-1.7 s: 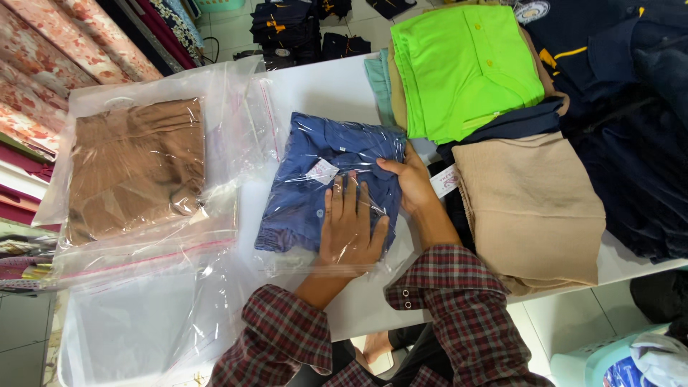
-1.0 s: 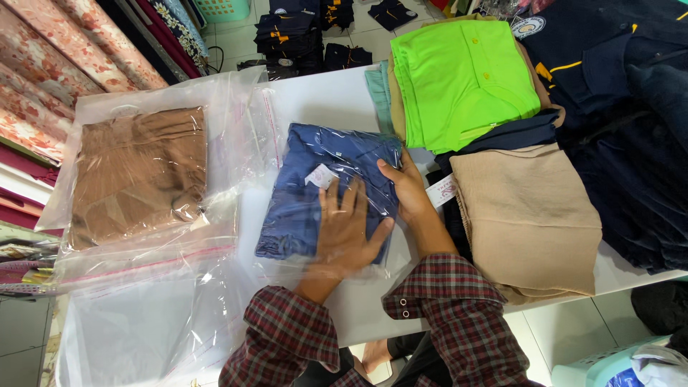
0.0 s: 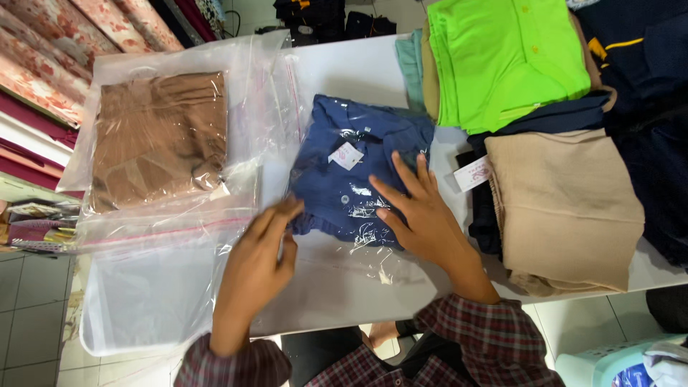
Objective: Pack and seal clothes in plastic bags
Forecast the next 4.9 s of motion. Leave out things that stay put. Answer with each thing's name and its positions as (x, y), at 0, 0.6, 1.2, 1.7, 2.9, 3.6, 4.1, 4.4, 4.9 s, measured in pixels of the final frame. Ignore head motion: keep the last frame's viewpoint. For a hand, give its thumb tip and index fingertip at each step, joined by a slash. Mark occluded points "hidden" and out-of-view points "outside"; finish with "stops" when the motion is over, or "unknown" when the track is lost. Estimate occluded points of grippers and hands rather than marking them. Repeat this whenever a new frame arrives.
blue garment in clear plastic bag: (362, 175) (354, 175) (368, 199) (365, 220) (362, 230) (361, 236) stops
left hand: (293, 244)/(309, 212) (248, 227)/(278, 188) (285, 194)/(297, 167) (291, 156)/(304, 167) (290, 149)/(290, 152) (358, 132)/(360, 125) (408, 125)/(411, 123) (408, 124)/(409, 124) (410, 128)/(401, 122)
right hand: (383, 209)/(375, 179) (438, 237)/(406, 227) (453, 198)/(440, 179) (449, 166)/(434, 180) (412, 134)/(406, 138) (408, 133)/(408, 129) stops

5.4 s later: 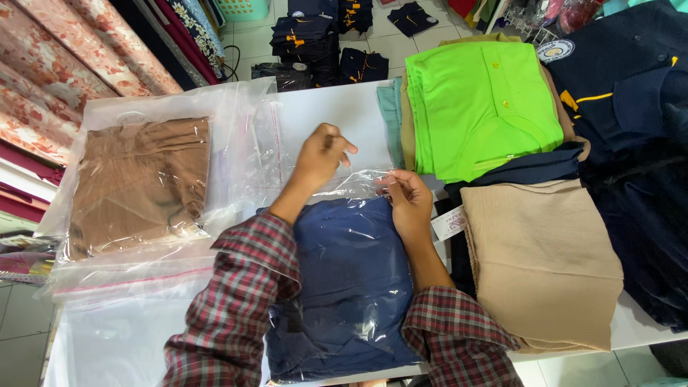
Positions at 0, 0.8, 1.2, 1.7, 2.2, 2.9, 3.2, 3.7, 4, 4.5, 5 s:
blue garment in clear plastic bag: (344, 282) (339, 282) (342, 281) (342, 277) (345, 273) (339, 274) (337, 277) (342, 274) (343, 273) (342, 271) (339, 268)
thin clear adhesive backing strip: (360, 172) (307, 180) (270, 183) (142, 193) hidden hidden hidden hidden hidden hidden hidden
left hand: (342, 141)/(344, 142) (285, 141)/(289, 145) (225, 138)/(229, 147) (75, 180)/(77, 193) (141, 246)/(140, 238) (267, 206)/(266, 202) (257, 201)/(258, 196) (245, 186)/(265, 197) (260, 190)/(268, 198) (263, 197)/(267, 193) (255, 200)/(261, 188)
right hand: (387, 178)/(385, 173) (390, 178)/(388, 171) (389, 177)/(387, 170) (391, 177)/(389, 174) (383, 187)/(394, 179) (379, 184)/(389, 181) (388, 187)/(395, 181) (403, 163)/(384, 184) (388, 172)/(385, 184) (386, 181)/(385, 179) (395, 183)/(384, 174)

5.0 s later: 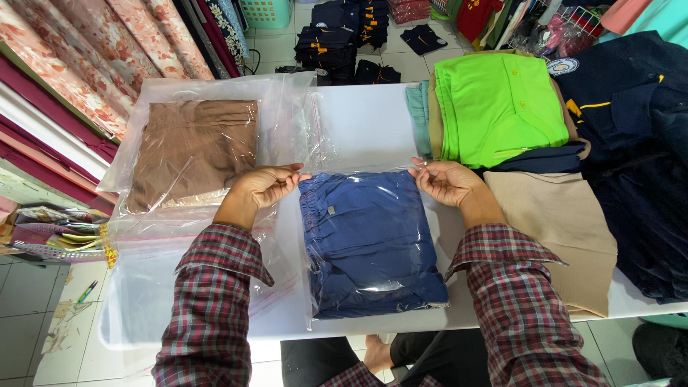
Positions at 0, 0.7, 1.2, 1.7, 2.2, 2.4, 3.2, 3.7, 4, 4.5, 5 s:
left hand: (298, 175)/(302, 166) (311, 164)/(309, 160) (301, 160)/(300, 153) (310, 163)/(310, 156) (302, 159)/(301, 158) (304, 159)/(305, 159) (307, 162)/(306, 158) (299, 160)/(299, 155) (296, 157)/(298, 156) (298, 168)/(298, 169) (302, 191)/(304, 193)
right hand: (424, 168)/(413, 161) (410, 158)/(414, 158) (416, 148)/(417, 149) (397, 158)/(410, 141) (339, 229)/(325, 215) (338, 231)/(325, 215) (389, 149)/(402, 154) (396, 147)/(397, 146) (395, 143)/(396, 145) (403, 152)/(403, 156) (413, 178)/(411, 180)

